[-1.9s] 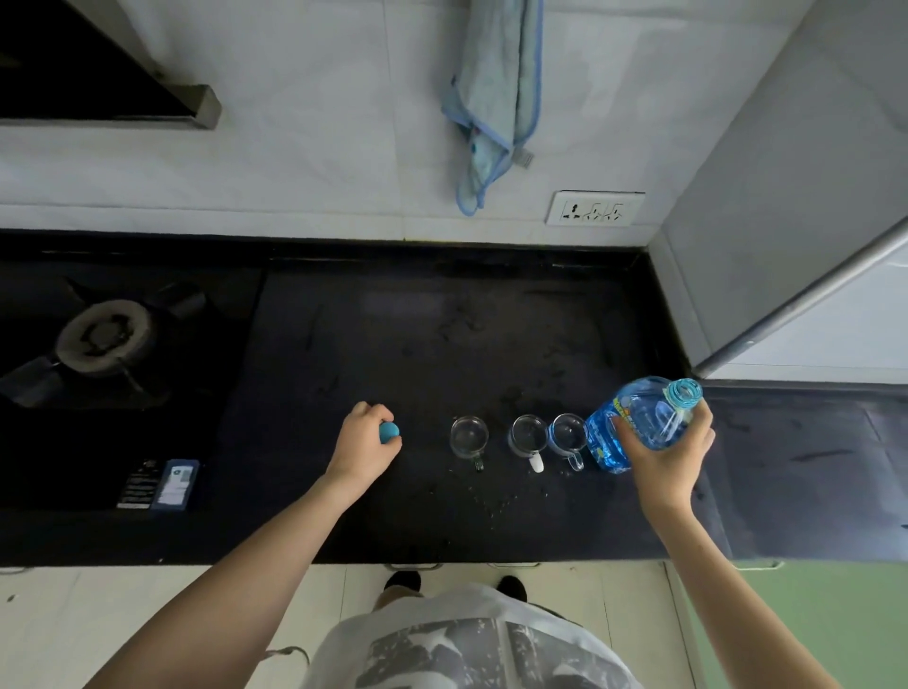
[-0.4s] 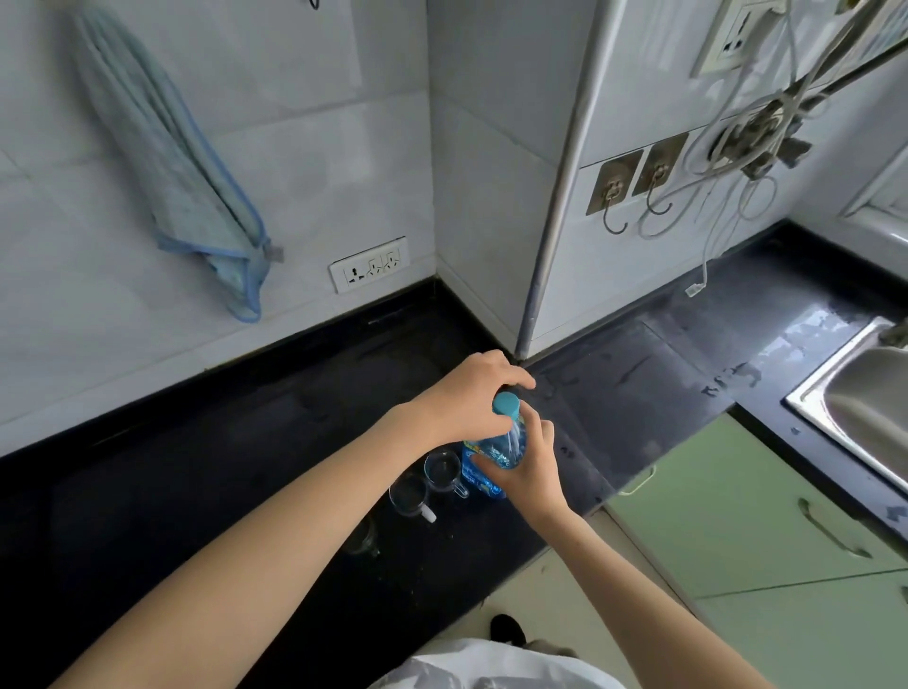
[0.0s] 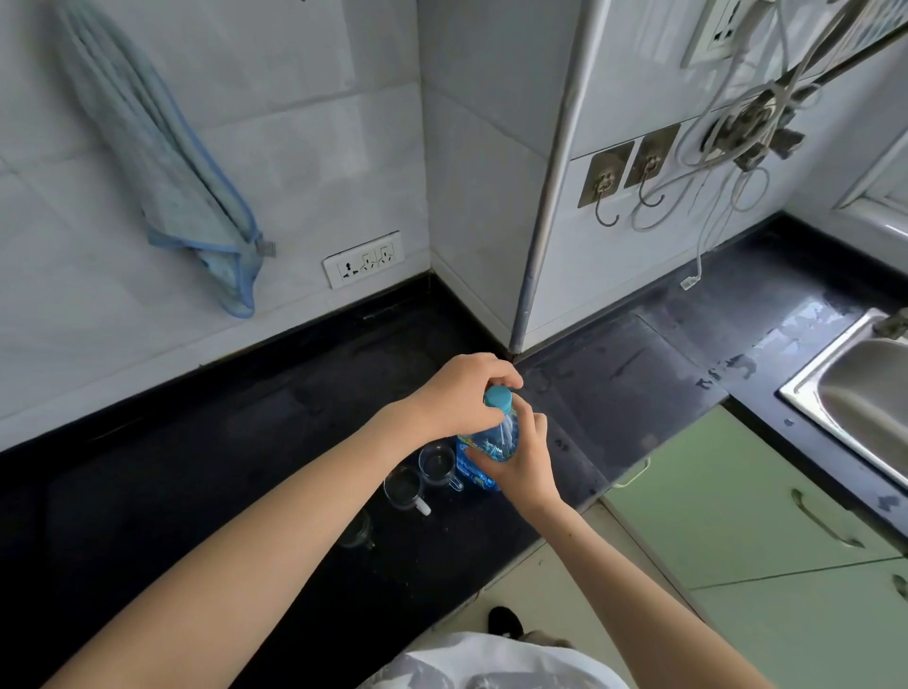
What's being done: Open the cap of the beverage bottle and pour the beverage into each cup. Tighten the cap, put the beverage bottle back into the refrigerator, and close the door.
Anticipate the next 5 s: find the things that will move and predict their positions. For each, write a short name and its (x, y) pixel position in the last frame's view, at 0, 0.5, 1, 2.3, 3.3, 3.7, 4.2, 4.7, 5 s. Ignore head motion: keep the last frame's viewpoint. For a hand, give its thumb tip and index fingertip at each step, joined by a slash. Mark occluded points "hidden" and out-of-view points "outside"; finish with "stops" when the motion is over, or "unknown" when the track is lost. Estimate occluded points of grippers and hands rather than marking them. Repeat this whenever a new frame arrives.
blue beverage bottle: (485, 443) (486, 445) (487, 446) (489, 447) (499, 443) (514, 430) (460, 338) (108, 622) outside
light blue bottle cap: (498, 398) (499, 397) (500, 396) (508, 401) (505, 397) (506, 383) (450, 251) outside hidden
left hand: (505, 407)/(519, 377) (516, 411)/(511, 373) (524, 403)/(495, 376) (515, 400)/(508, 388) (516, 404)/(508, 391) (481, 380)/(479, 374) (402, 384)/(383, 360) outside/(100, 637) outside
right hand: (466, 448)/(500, 392) (468, 449)/(500, 393) (467, 451)/(500, 393) (467, 451)/(499, 391) (480, 456)/(497, 388) (498, 448)/(514, 392) (453, 368)/(455, 286) outside/(30, 547) unknown

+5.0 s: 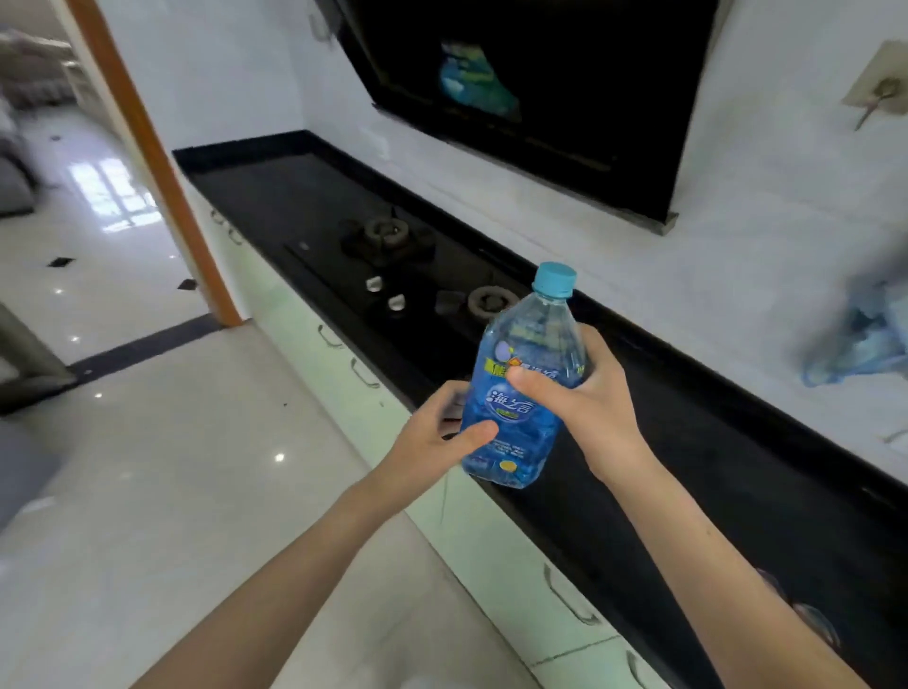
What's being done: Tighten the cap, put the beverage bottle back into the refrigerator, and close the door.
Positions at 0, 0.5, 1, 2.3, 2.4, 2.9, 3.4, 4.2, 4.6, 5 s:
blue beverage bottle: (522, 384) (102, 400) outside outside outside outside outside outside outside outside
light blue bottle cap: (555, 280) (76, 284) outside hidden hidden hidden hidden hidden hidden hidden
left hand: (499, 422)/(490, 398) (74, 448)/(94, 435) outside outside outside outside outside outside outside outside
right hand: (509, 375)/(539, 334) (46, 396)/(99, 346) outside unknown

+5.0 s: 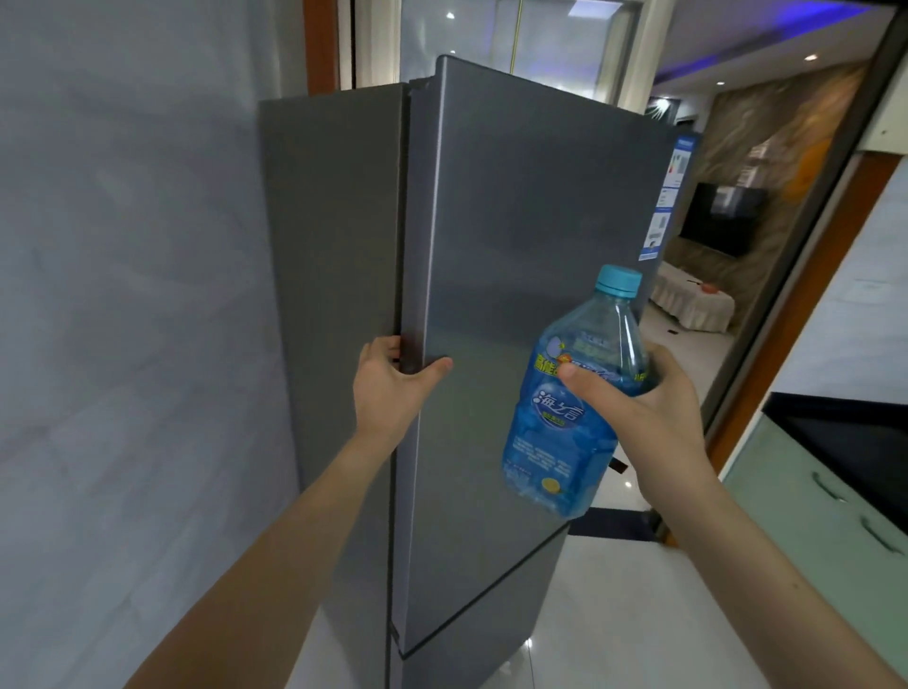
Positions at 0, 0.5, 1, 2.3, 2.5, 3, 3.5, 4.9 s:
blue beverage bottle: (576, 401) (697, 462) outside outside (904, 576) outside outside outside
light blue bottle cap: (619, 281) (756, 322) outside outside outside outside outside outside
gray upper refrigerator door: (532, 327) (553, 354) (630, 387) (726, 409) (734, 411) (737, 397) (750, 375) (699, 340)
left hand: (448, 360)/(407, 344) (532, 425)/(479, 390) (751, 523)/(677, 465) (675, 508)/(670, 476) (686, 512)/(672, 481) (790, 527)/(750, 489) (903, 505)/(853, 480) outside/(867, 417)
right hand: (568, 375)/(599, 339) (693, 427)/(721, 383) outside outside outside outside outside outside

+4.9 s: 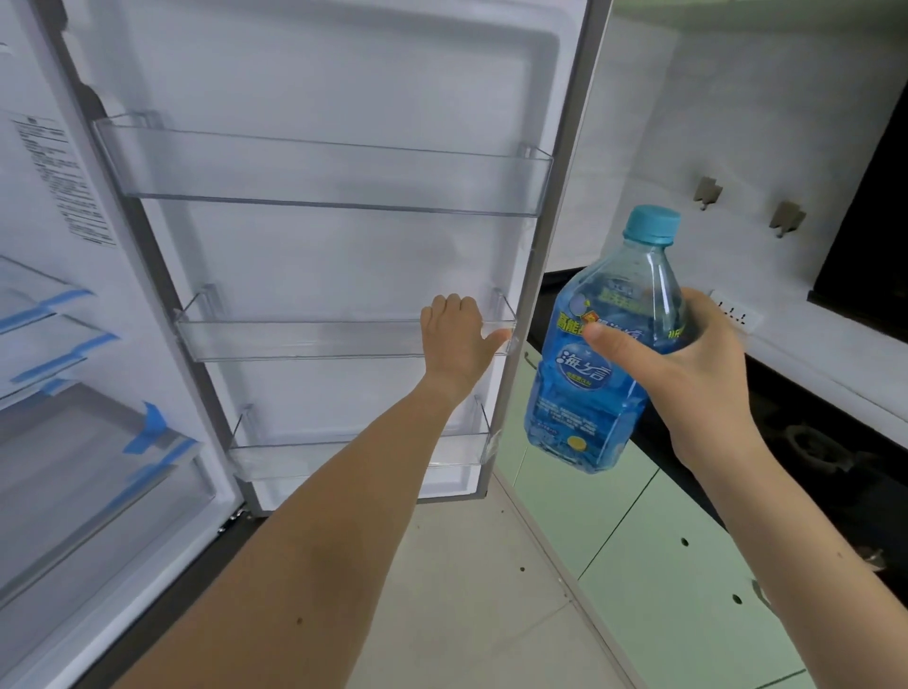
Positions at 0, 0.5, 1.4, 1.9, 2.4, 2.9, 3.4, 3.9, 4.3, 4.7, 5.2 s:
blue beverage bottle: (604, 349) (485, 333) outside outside outside outside outside stops
light blue bottle cap: (651, 224) (513, 191) outside outside outside outside outside stops
gray upper refrigerator door: (340, 256) (224, 339) stops
left hand: (505, 322)/(473, 325) (402, 306)/(392, 296) outside outside outside outside outside outside (193, 554)/(190, 545) (298, 482)/(298, 472) (427, 458)/(427, 426)
right hand: (590, 331)/(625, 294) (457, 313)/(507, 264) outside outside outside outside outside (52, 443)/(60, 419) (267, 513)/(270, 498) (362, 487)/(366, 473) (459, 470)/(467, 455)

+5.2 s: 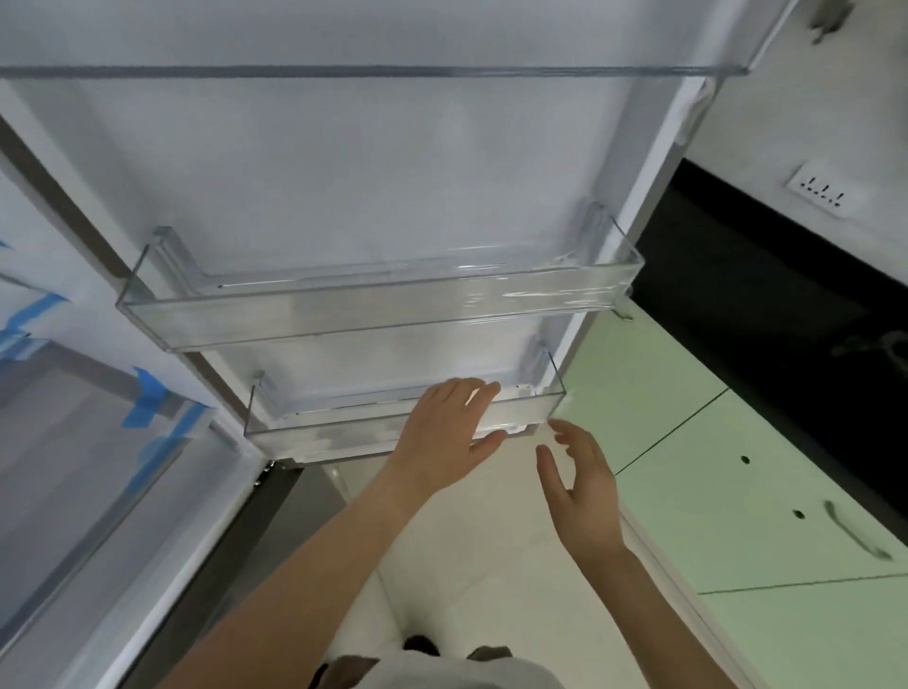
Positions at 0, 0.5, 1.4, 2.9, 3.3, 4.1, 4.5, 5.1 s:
gray upper refrigerator door: (390, 185) (390, 185) (381, 329) outside hidden hidden hidden outside
left hand: (498, 431)/(491, 387) (516, 435)/(499, 404) (454, 631)/(437, 584) outside outside unknown
right hand: (544, 449)/(547, 424) (576, 437)/(575, 418) (562, 594)/(661, 525) outside outside outside outside outside

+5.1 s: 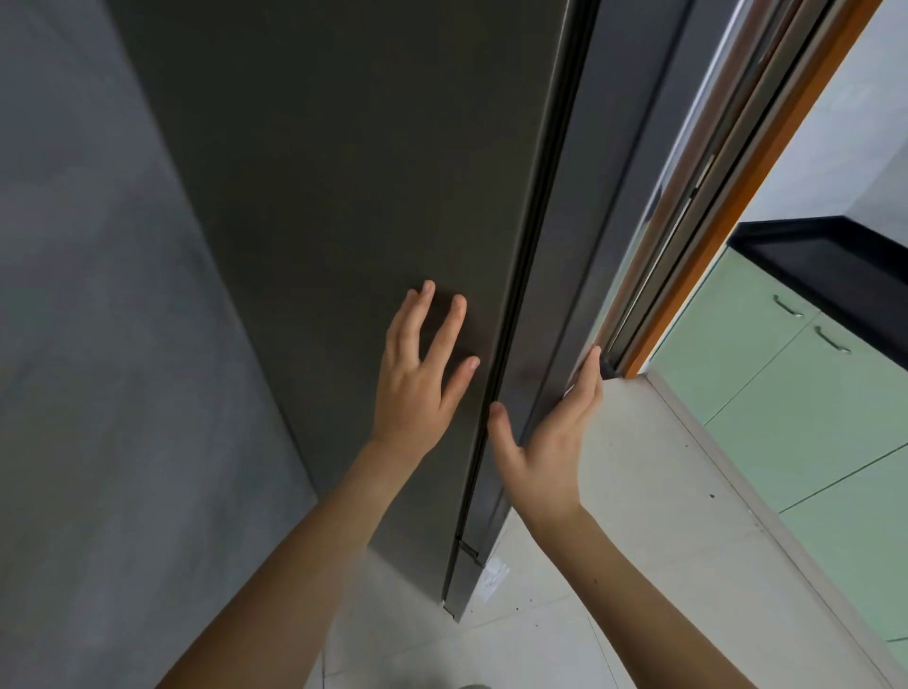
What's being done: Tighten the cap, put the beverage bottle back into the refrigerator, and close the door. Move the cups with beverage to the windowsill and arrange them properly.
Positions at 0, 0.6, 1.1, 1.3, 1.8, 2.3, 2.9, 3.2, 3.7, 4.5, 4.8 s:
left hand: (470, 348)/(453, 295) (466, 353)/(453, 305) (662, 405)/(650, 389) (776, 458)/(768, 426) outside outside outside outside outside unknown
right hand: (496, 400)/(584, 351) (552, 400)/(591, 345) (731, 421)/(729, 384) (854, 497)/(864, 459) outside outside unknown

